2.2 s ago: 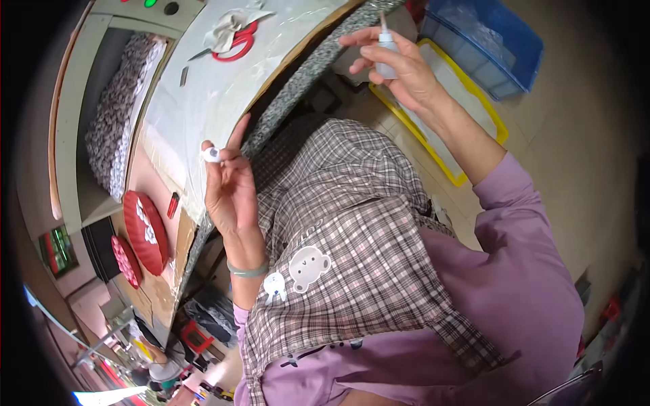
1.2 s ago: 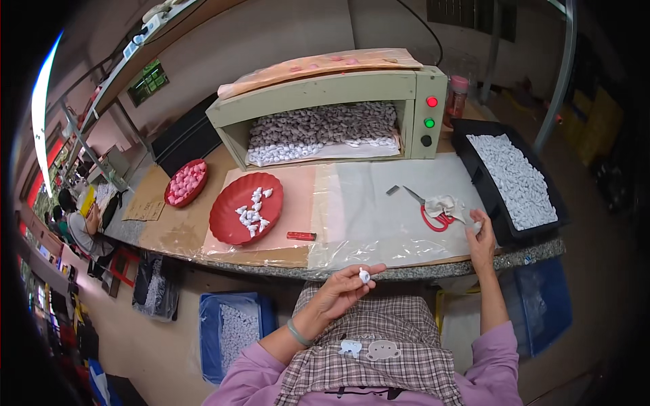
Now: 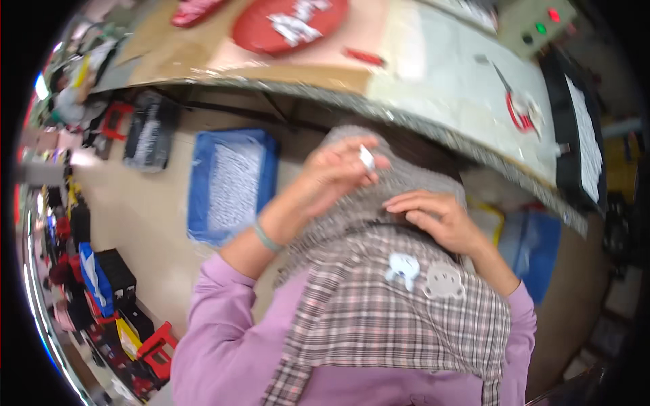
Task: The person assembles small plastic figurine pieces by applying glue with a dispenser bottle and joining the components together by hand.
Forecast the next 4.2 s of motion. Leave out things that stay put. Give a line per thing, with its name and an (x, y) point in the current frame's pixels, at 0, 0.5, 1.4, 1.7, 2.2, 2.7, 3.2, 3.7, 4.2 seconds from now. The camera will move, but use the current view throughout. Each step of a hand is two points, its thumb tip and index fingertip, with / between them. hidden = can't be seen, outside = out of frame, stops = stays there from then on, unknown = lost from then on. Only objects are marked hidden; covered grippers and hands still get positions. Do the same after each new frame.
white figurine head: (367, 158) (379, 182) (394, 208) (400, 200) (387, 174) (385, 189) (389, 173) (403, 150) (410, 121)
left hand: (363, 165)/(373, 142) (371, 183)/(384, 164) (393, 213)/(406, 187) (401, 206)/(414, 176) (386, 181)/(396, 139) (385, 195)/(398, 149) (384, 179)/(398, 144) (397, 155)/(404, 137) (406, 124)/(413, 115)
right hand: (406, 236)/(391, 223) (431, 221)/(428, 217) (422, 221)/(425, 216) (440, 194)/(443, 191) (441, 195)/(444, 190) (442, 198)/(443, 191) (452, 205)/(455, 199) (466, 189)/(464, 185) (474, 156)/(472, 152)

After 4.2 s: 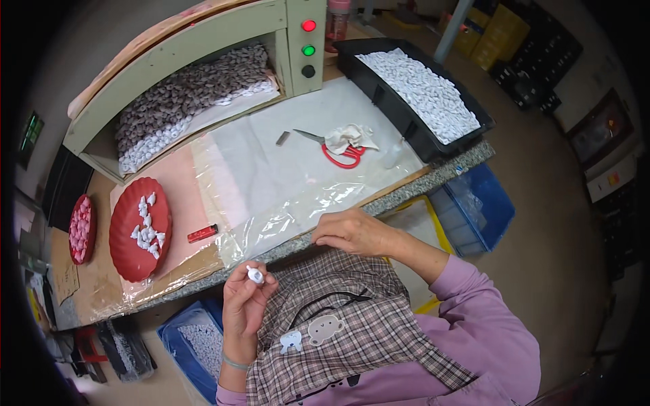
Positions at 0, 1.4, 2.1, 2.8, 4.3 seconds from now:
white figurine head: (255, 274) (225, 252) (230, 252) (242, 256) (255, 266)
white figurine body: hidden hidden (238, 207) (253, 238) (260, 261)
left hand: (252, 283)/(255, 264) (221, 258)/(227, 245) (226, 257)/(231, 240) (240, 261)/(241, 245) (259, 274)/(252, 257)
right hand: (323, 242)/(320, 238) (275, 87)/(275, 84) (239, 195)/(234, 198) (260, 233)/(256, 228) (268, 261)/(264, 254)

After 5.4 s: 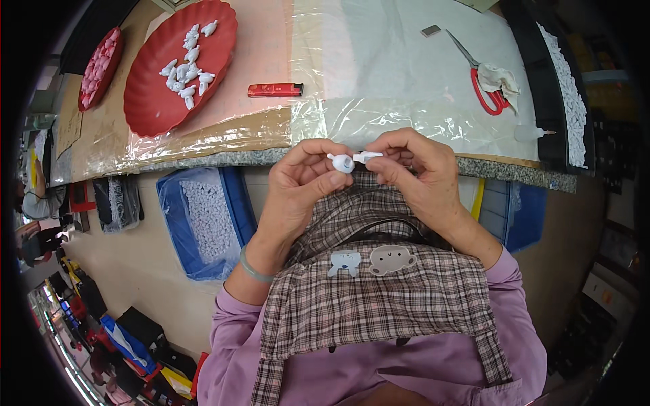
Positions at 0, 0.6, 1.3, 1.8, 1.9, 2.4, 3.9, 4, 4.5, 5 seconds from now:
white figurine head: (342, 162) (350, 167) (348, 180) (356, 202) (357, 201) (371, 195) (316, 201) (303, 191) (306, 183) (367, 192)
white figurine body: (367, 157) (363, 171) (359, 188) (365, 208) (365, 207) (379, 201) (334, 208) (320, 195) (326, 182) (384, 198)
folded pink paper: hidden hidden hidden hidden hidden hidden hidden hidden (479, 226) (406, 173)
left hand: (340, 175)/(341, 150) (349, 178)/(349, 148) (348, 193)/(358, 171) (356, 208)/(365, 192) (356, 207)/(365, 191) (370, 205)/(380, 195) (301, 200)/(328, 195) (287, 189)/(315, 184) (291, 186)/(323, 165) (364, 197)/(373, 174)
right hand: (374, 164)/(373, 151) (370, 174)/(371, 163) (367, 192)/(367, 180) (369, 215)/(371, 204) (368, 213)/(372, 203) (383, 209)/(387, 195) (458, 278)/(461, 274) (458, 279)/(461, 274) (478, 235)/(489, 212) (390, 208)/(402, 193)

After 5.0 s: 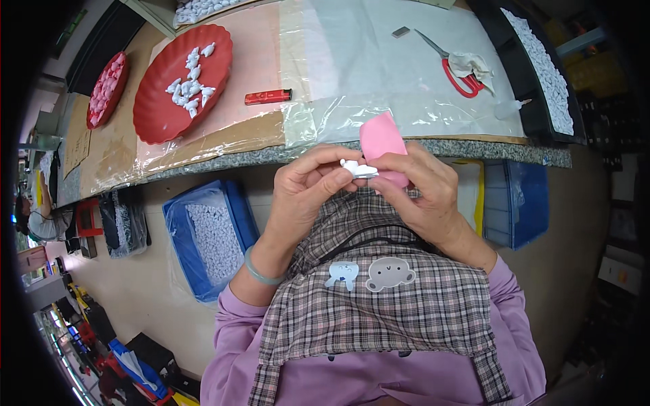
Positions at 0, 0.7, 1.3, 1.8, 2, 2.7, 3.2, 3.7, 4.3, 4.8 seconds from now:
white figurine head: (350, 167) (231, 87) hidden hidden hidden hidden hidden hidden hidden hidden
white figurine body: (367, 172) (245, 87) hidden hidden hidden hidden hidden hidden hidden hidden
folded pink paper: (383, 145) (413, 145) (498, 163) (489, 160) (485, 155) (492, 153) (486, 146) (487, 147) hidden hidden
left hand: (348, 171)/(356, 153) (248, 107)/(249, 91) (417, 115)/(430, 92) (473, 136)/(486, 125) (480, 133)/(493, 128) (479, 143)/(475, 140) (477, 143)/(475, 139) (482, 143)/(483, 140) (471, 138)/(479, 134) (434, 128)/(449, 110)
right hand: (374, 180)/(382, 163) (413, 166)/(417, 144) (499, 167)/(499, 160) (494, 164)/(494, 163) (493, 153)/(491, 149) (494, 173)/(498, 148) (497, 158)/(498, 147) (499, 164)/(498, 149) (487, 170)/(491, 154) (466, 136)/(461, 119)

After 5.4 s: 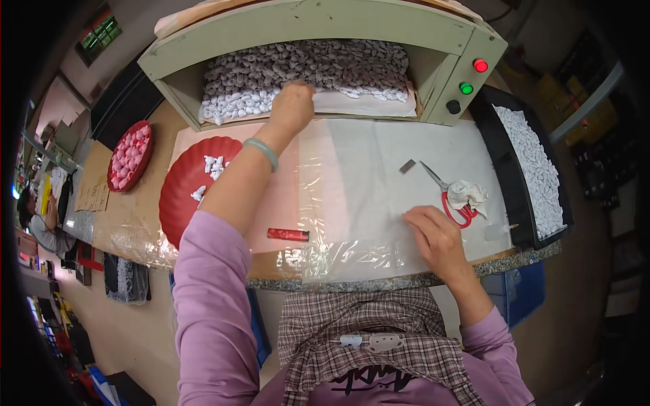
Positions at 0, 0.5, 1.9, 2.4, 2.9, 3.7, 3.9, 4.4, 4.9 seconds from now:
red-handled scissors: (450, 198) (450, 198) (451, 195) (458, 173) (454, 140) (463, 150) stops
crumpled white rag: (467, 196) (467, 196) (476, 198) (480, 178) (482, 160) (477, 152) stops
small gray metal blade: (407, 166) (407, 166) (407, 166) (407, 166) (407, 166) (407, 166) (405, 166) (492, 23) (490, 26)
white figurine head: hidden hidden hidden hidden (379, 230) (361, 283) (355, 284) (346, 282) (348, 292)
white figurine body: hidden hidden (348, 88) (391, 127) (379, 219) (387, 261) (379, 263) (371, 263) (368, 277)
left hand: (313, 100)/(316, 94) (325, 75)/(325, 64) (346, 93)/(351, 85) (396, 133)/(402, 124) (379, 221)/(391, 208) (376, 258)/(387, 254) (370, 259)/(381, 256) (361, 258)/(370, 256) (361, 268)/(373, 269)
right hand: (420, 225)/(414, 217) (438, 238)/(431, 226) (458, 211)/(462, 189) (464, 179)/(470, 171) (460, 157)/(466, 135) (417, 175)/(411, 165) (416, 168)/(411, 159) (499, 26)/(502, 24) (511, 51)/(507, 43)

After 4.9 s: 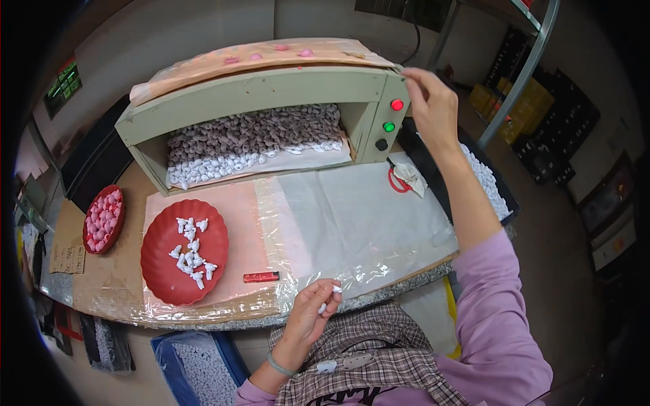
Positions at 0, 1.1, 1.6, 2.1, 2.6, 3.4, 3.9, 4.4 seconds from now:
glue dispenser bottle: hidden (437, 229) (384, 266) (382, 268) (386, 264) (381, 271) (391, 263) (396, 263)
white figurine head: (323, 308) hidden hidden hidden (324, 260) (336, 280) (353, 272) (350, 281)
white figurine body: (336, 289) (339, 274) (345, 283) (348, 270) (345, 246) stops
left hand: (329, 284)/(339, 284) (335, 277)/(338, 266) (340, 284)/(344, 276) (345, 273)/(347, 266) (337, 262)/(342, 243) (341, 283)/(342, 270) (354, 276)/(352, 260) (350, 286)/(350, 271)
right hand: (415, 85)/(412, 79) (439, 235)/(441, 220) (388, 270)/(382, 251) (385, 273)/(378, 258) (387, 270)/(383, 255) (389, 269)/(376, 260) (398, 261)/(389, 250) (400, 268)/(395, 249)

